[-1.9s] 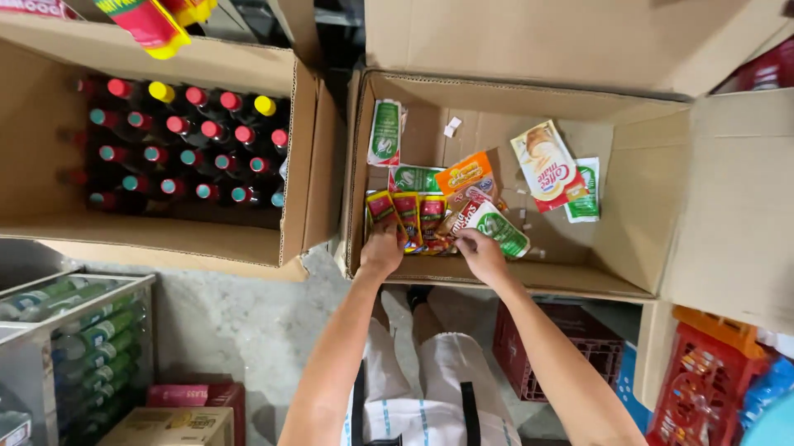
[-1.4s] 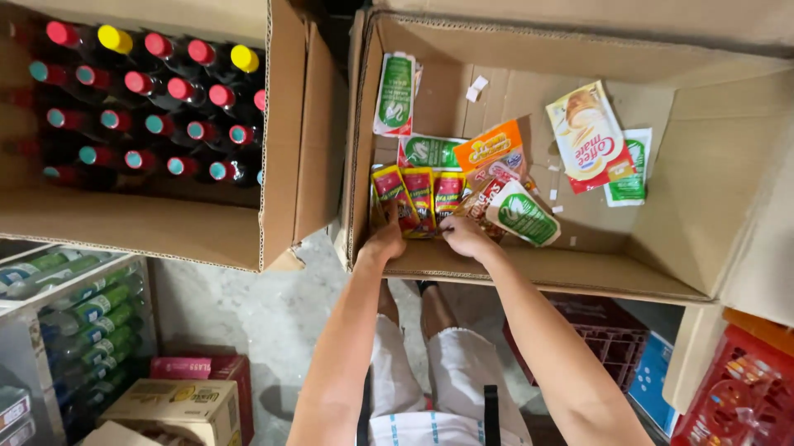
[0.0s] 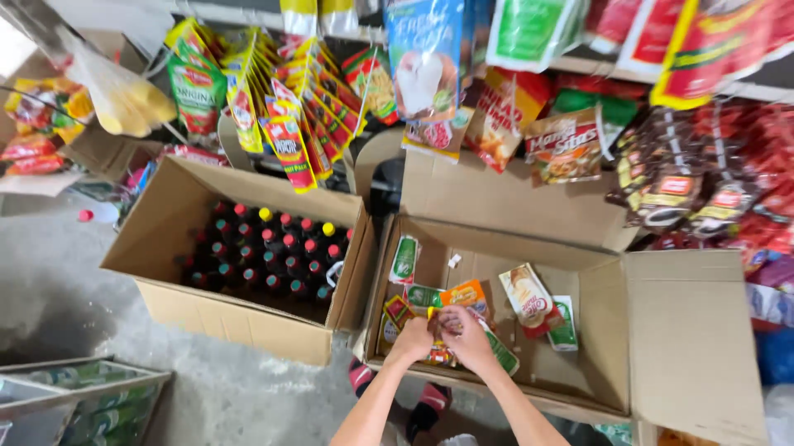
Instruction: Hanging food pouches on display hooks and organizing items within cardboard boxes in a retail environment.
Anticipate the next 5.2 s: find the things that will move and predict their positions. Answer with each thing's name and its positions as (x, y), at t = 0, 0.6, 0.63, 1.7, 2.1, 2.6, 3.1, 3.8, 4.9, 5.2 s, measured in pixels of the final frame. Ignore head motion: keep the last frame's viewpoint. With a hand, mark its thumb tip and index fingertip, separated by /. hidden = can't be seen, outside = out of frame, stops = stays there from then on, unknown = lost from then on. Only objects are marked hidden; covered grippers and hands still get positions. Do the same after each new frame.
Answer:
red and yellow Datu Puti pouch: (434, 325) (474, 304) (479, 304) (622, 246) (674, 174) (776, 100) outside outside (776, 87) (776, 87)
left hand: (431, 325)/(430, 328) (472, 270)/(459, 297) (474, 270)/(460, 298) (622, 204)/(609, 203) (740, 106)/(710, 98) outside outside outside (570, 232)/(576, 208) (459, 303)/(459, 289)
right hand: (441, 334)/(441, 313) (492, 315)/(491, 306) (497, 308)/(498, 302) (684, 203)/(679, 194) (790, 133)/outside outside outside outside (620, 221)/(636, 211) (500, 300)/(503, 293)

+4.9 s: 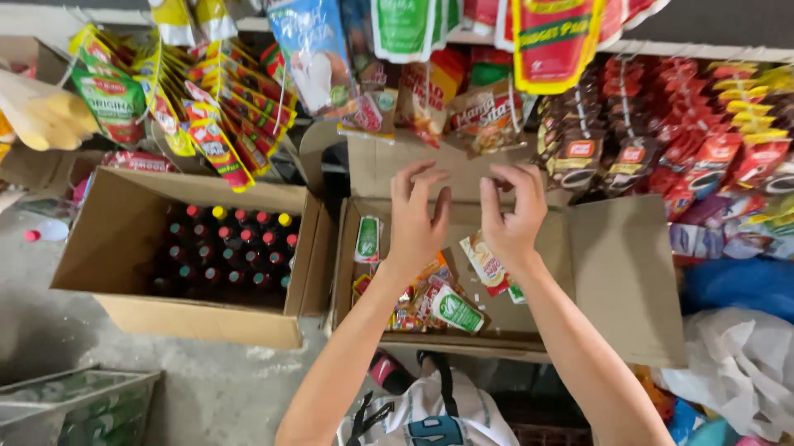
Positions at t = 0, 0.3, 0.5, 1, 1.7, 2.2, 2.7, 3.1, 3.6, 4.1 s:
red and yellow Datu Puti pouch: (363, 287) (363, 287) (363, 287) (370, 289) (366, 305) (375, 323) (428, 292) (486, 243) (507, 138) (515, 110)
left hand: (445, 194)/(443, 173) (387, 262)/(385, 250) (371, 289)/(369, 278) (373, 317)/(367, 293) (361, 326)/(357, 298) (373, 341)/(376, 313) (427, 294)/(423, 286) (519, 246)/(510, 227) (568, 90)/(551, 70) (582, 13)/(559, 3)
right hand: (487, 179)/(496, 170) (426, 255)/(429, 248) (410, 287)/(410, 282) (391, 311)/(395, 307) (379, 308)/(384, 306) (383, 333)/(373, 325) (441, 281)/(444, 268) (529, 230)/(536, 216) (585, 83)/(609, 49) (604, 30)/(628, 6)

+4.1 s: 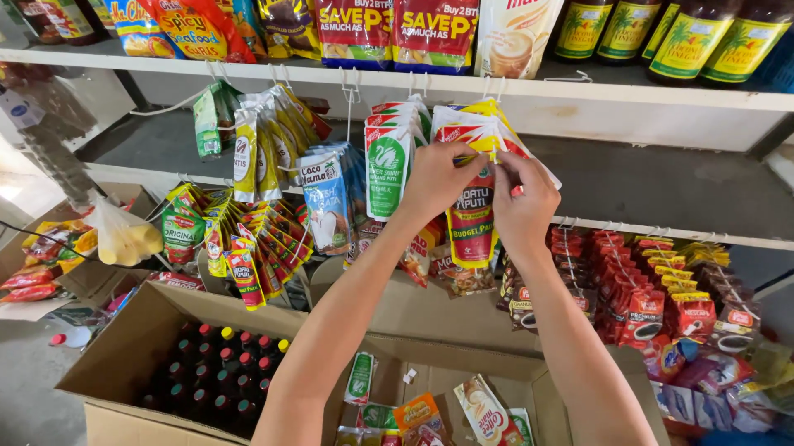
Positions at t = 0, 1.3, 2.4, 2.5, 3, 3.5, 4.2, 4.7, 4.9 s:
red and yellow Datu Puti pouch: (471, 213) (453, 212) stops
left hand: (486, 157)/(478, 155) (434, 276)/(417, 236) outside/(363, 435) outside/(364, 437) outside outside outside outside/(368, 424) outside/(376, 431)
right hand: (498, 164)/(503, 153) (448, 240)/(451, 227) (392, 445)/(394, 432) outside/(396, 444) outside outside outside outside outside

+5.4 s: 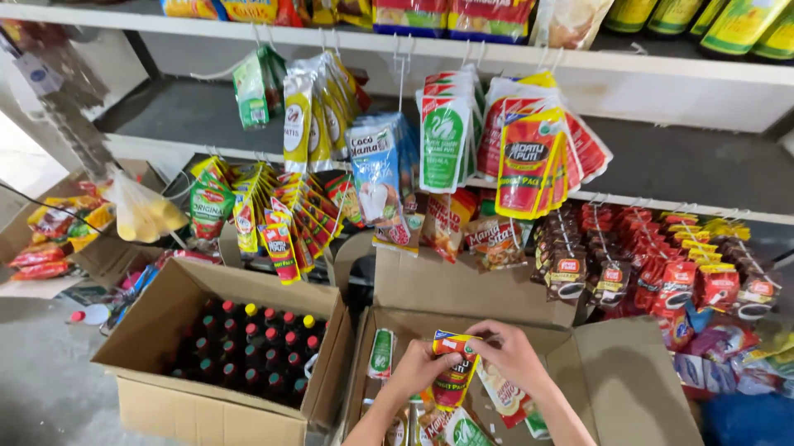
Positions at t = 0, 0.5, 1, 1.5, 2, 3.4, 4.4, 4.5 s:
red and yellow Datu Puti pouch: (453, 369) (503, 285) (521, 210) (524, 180) (526, 177) (496, 161) stops
left hand: (459, 358)/(462, 356) (509, 268)/(514, 265) (547, 173)/(544, 168) (552, 138)/(544, 137) (557, 135)/(544, 135) (451, 313)/(445, 299) (394, 385)/(394, 380) (395, 402)/(393, 397)
right hand: (472, 344)/(468, 337) (540, 267)/(537, 246) (562, 182)/(566, 167) (566, 149)/(574, 136) (572, 146)/(579, 134) (510, 267)/(522, 243) (469, 389)/(465, 388) (469, 401)/(466, 403)

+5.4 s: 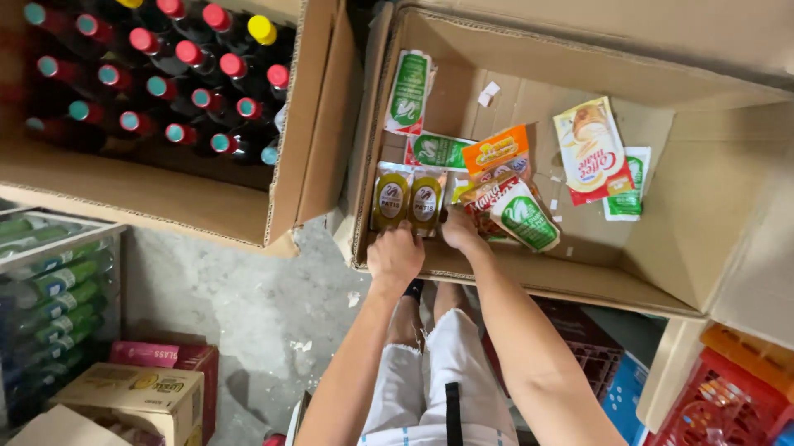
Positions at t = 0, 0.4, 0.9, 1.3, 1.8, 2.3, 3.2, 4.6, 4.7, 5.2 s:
silver and yellow Patis pouch: (426, 201) (421, 199) (441, 209) (409, 187) (442, 274) hidden hidden hidden hidden hidden
left hand: (417, 238)/(405, 237) (412, 237)/(405, 235) (441, 229)/(418, 209) (418, 206)/(403, 179) outside/(445, 309) unknown
right hand: (436, 220)/(443, 209) (422, 217)/(433, 216) (445, 235)/(446, 221) (464, 312)/(472, 279) (602, 380)/(579, 324) unknown

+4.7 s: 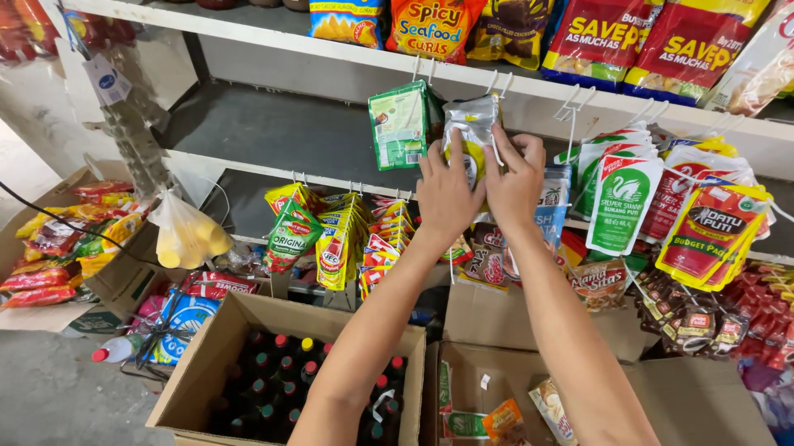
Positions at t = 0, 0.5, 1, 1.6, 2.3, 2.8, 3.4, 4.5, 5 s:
silver and yellow Patis pouch: (471, 146) (452, 200) stops
silver and yellow Patis pouch: hidden hidden hidden outside (452, 444) (481, 436) (484, 380) (452, 228) (444, 215)
left hand: (486, 180)/(451, 129) (453, 296)/(416, 261) (472, 422)/(466, 395) outside outside outside/(484, 438) (493, 401)/(485, 381) (454, 186)/(449, 187) (444, 175)/(439, 178)
right hand: (486, 150)/(494, 127) (464, 270)/(471, 249) (500, 423)/(500, 405) outside outside (496, 423)/(492, 424) (500, 369)/(497, 374) (486, 189)/(485, 192) (476, 184)/(475, 190)

